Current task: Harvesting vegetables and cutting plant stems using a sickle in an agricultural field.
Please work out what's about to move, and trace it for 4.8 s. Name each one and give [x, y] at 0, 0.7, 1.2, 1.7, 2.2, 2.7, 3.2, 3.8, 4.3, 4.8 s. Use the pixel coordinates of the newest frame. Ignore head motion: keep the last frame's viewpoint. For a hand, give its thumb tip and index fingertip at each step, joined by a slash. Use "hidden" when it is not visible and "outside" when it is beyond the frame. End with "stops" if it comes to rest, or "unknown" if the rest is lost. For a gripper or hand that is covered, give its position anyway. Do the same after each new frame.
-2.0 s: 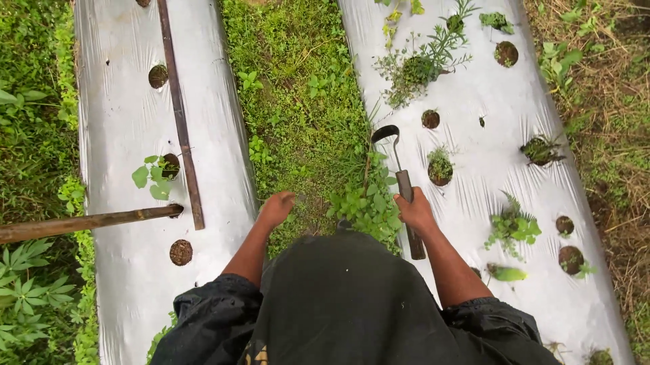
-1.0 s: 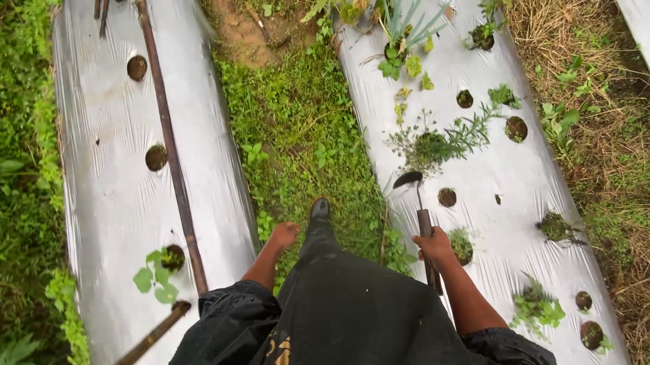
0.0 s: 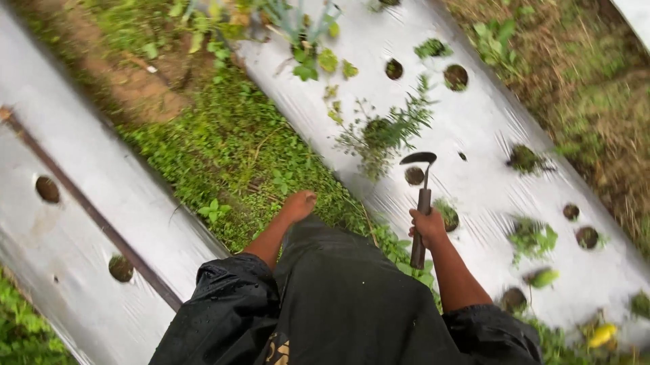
curved sickle with wooden handle: [425, 200] [412, 183] [403, 176] [399, 157] [388, 157] [387, 161] [389, 158] [389, 159] [391, 161] [380, 160]
narrow-leaved green plant: [404, 119] [404, 119] [387, 129] [373, 135] [369, 134] [371, 134] [375, 130] [371, 131] [369, 131] [367, 125]
left hand: [313, 200]/[316, 197] [381, 160]/[387, 159] [373, 122]/[374, 121] [348, 140]/[345, 144] [345, 138]/[343, 143] [349, 137]/[346, 143] [353, 133]/[351, 142] [350, 132]/[347, 137] [347, 126]/[344, 132] [343, 126]/[345, 129]
right hand: [412, 210]/[417, 214] [399, 189]/[404, 195] [391, 181]/[394, 187] [386, 165]/[391, 171] [381, 166]/[389, 168] [379, 173]/[385, 176] [380, 170]/[385, 173] [382, 166]/[385, 171] [383, 165]/[382, 169] [369, 171]/[369, 175]

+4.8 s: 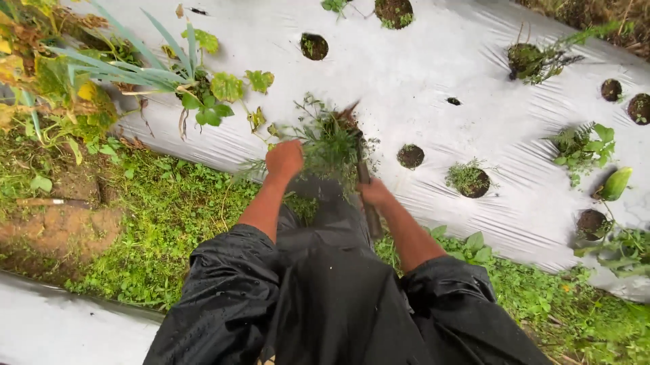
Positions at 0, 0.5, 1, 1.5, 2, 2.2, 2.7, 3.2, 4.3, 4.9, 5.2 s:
curved sickle with wooden handle: [364, 170] [373, 192] [372, 179] [371, 180] [376, 182] [402, 164] [378, 184] [405, 162] [364, 224] [341, 246] [291, 260]
narrow-leaved green plant: [325, 144] [336, 172] [351, 160] [344, 160] [342, 157] [344, 154] [344, 151] [328, 101] [339, 279] [314, 317] [264, 326]
left hand: [299, 161]/[303, 162] [298, 148]/[298, 152] [339, 137]/[328, 152] [338, 173]/[335, 181] [339, 166]/[329, 178] [335, 160]/[324, 161] [338, 151]/[328, 152] [314, 121]/[296, 117] outside/[297, 359] outside/[248, 360] outside/[199, 357]
right hand: [359, 192]/[362, 192] [367, 202]/[374, 198] [366, 197]/[373, 193] [365, 200]/[373, 198] [370, 200]/[381, 199] [378, 191]/[389, 190] [375, 203]/[386, 198] [395, 186]/[403, 190] [356, 290]/[371, 273] [343, 320]/[361, 292] [294, 329]/[319, 302]

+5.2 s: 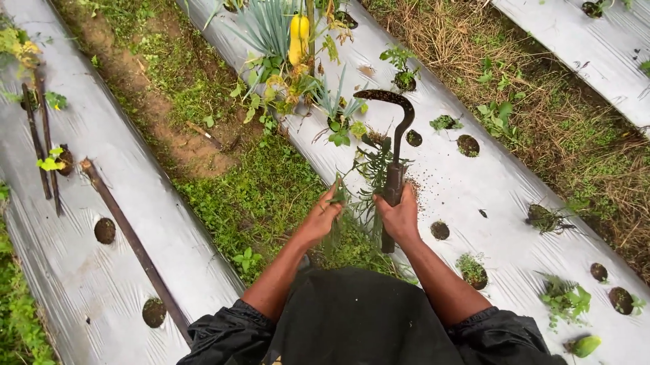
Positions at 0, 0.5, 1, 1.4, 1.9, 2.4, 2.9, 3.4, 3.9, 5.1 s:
curved sickle with wooden handle: [395, 164] [379, 161] [370, 164] [360, 165] [366, 163] [373, 158] [381, 161] [386, 182] [368, 200] [365, 200]
narrow-leaved green plant: [370, 182] [356, 177] [350, 175] [342, 171] [333, 177] [344, 182] [339, 181] [323, 164] [325, 167] [334, 176]
left hand: [336, 202]/[336, 180] [344, 202]/[340, 193] [349, 196]/[348, 185] [351, 195]/[346, 184] [342, 196]/[331, 190] [351, 205]/[337, 189] [333, 199]/[337, 194] [314, 182]/[319, 181] [318, 184]/[324, 185] [326, 187]/[330, 189]
right hand: [374, 197]/[390, 194] [355, 195]/[371, 191] [352, 203]/[362, 194] [352, 205]/[360, 197] [351, 197]/[363, 190] [354, 193]/[368, 188] [363, 194]/[378, 185] [380, 213]/[389, 209] [377, 222]/[387, 218] [378, 221]/[386, 217]

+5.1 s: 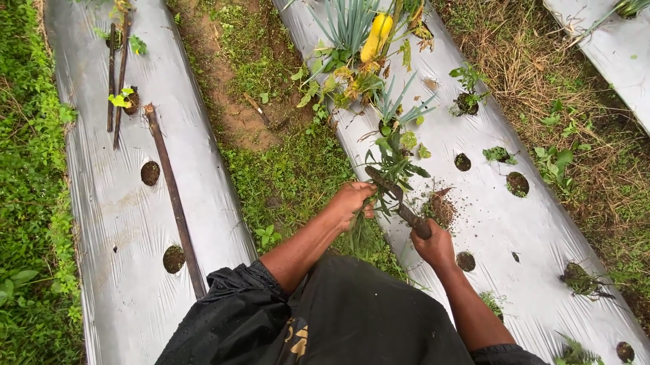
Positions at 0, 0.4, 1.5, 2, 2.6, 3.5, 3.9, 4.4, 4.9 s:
curved sickle with wooden handle: [403, 210] [397, 213] [401, 215] [407, 220] [413, 226] [413, 232] [412, 233] stops
left hand: [373, 186]/[375, 189] [360, 183]/[363, 184] [363, 188]/[369, 188] [372, 187]/[364, 176] [370, 185]/[367, 187] [380, 192]/[376, 184] [378, 193]/[379, 188] stops
right hand: [411, 233]/[420, 232] [404, 234]/[413, 232] [403, 240]/[410, 240] [405, 241]/[412, 242] [410, 247]/[419, 251] [412, 252]/[420, 250] stops

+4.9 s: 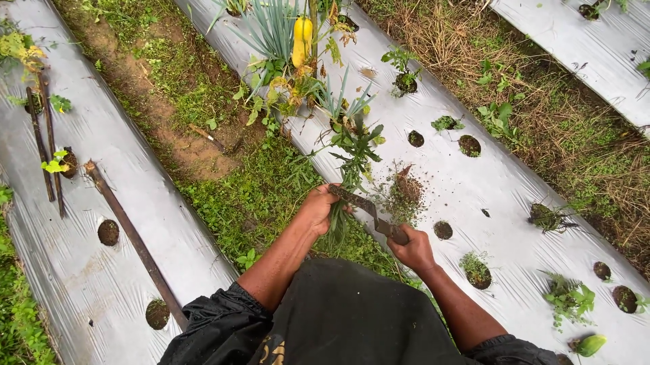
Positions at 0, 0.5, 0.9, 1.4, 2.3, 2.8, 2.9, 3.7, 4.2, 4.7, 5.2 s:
curved sickle with wooden handle: [380, 223] [382, 222] [379, 218] [378, 217] [385, 217] [393, 219] [391, 218] [402, 186] [393, 198] [403, 187] [397, 186]
narrow-leaved green plant: [350, 175] [352, 177] [351, 178] [345, 178] [350, 183] [361, 189] [360, 189] [341, 163] [346, 161] [348, 161] [357, 189]
left hand: [342, 196]/[342, 191] [337, 198]/[343, 192] [341, 201]/[345, 195] [339, 192]/[343, 192] [342, 189]/[346, 192] [352, 195]/[354, 199] [351, 194]/[353, 199] [338, 178]/[343, 175] [339, 177]/[345, 177] [342, 175]/[341, 179] [347, 194]/[359, 189]
right hand: [387, 242]/[395, 237] [390, 239]/[397, 234] [390, 235]/[398, 232] [385, 239]/[391, 238] [388, 237]/[394, 236] [393, 234]/[397, 231] [393, 233]/[397, 231] [391, 220]/[396, 225] [389, 223]/[394, 225] [391, 218]/[396, 222] [415, 201]/[418, 200]

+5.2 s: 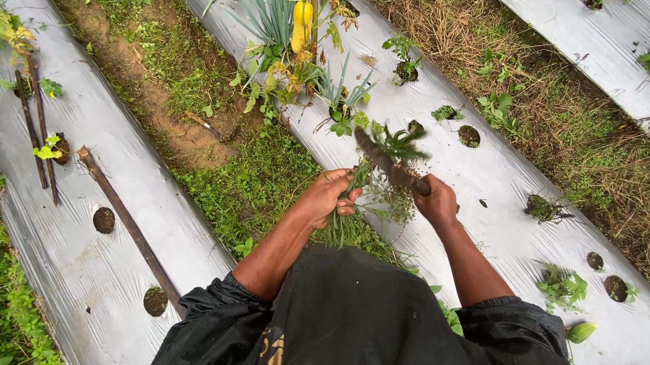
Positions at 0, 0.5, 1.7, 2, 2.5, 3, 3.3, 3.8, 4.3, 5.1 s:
curved sickle with wooden handle: [398, 175] [418, 171] [358, 184] [353, 182] [340, 184] [338, 192] [365, 167] [350, 163] [343, 181] [368, 188]
narrow-leaved green plant: [360, 177] [346, 162] [316, 169] [310, 165] [295, 170] [284, 165] [278, 144] [286, 139] [300, 123] [326, 126]
left hand: [349, 182]/[361, 177] [342, 177]/[354, 163] [311, 171]/[310, 163] [305, 168]/[305, 162] [289, 162]/[287, 158] [274, 158]/[269, 154] [272, 152]/[272, 146] [285, 151]/[285, 139] [298, 142]/[294, 130] [322, 140]/[321, 133]
right hand: [416, 190]/[419, 189] [417, 195]/[422, 197] [370, 204]/[377, 200] [369, 202]/[375, 198] [361, 202]/[368, 198] [358, 207]/[364, 203] [349, 194]/[355, 199] [341, 185]/[343, 189] [342, 211]/[342, 212] [366, 214]/[362, 214]

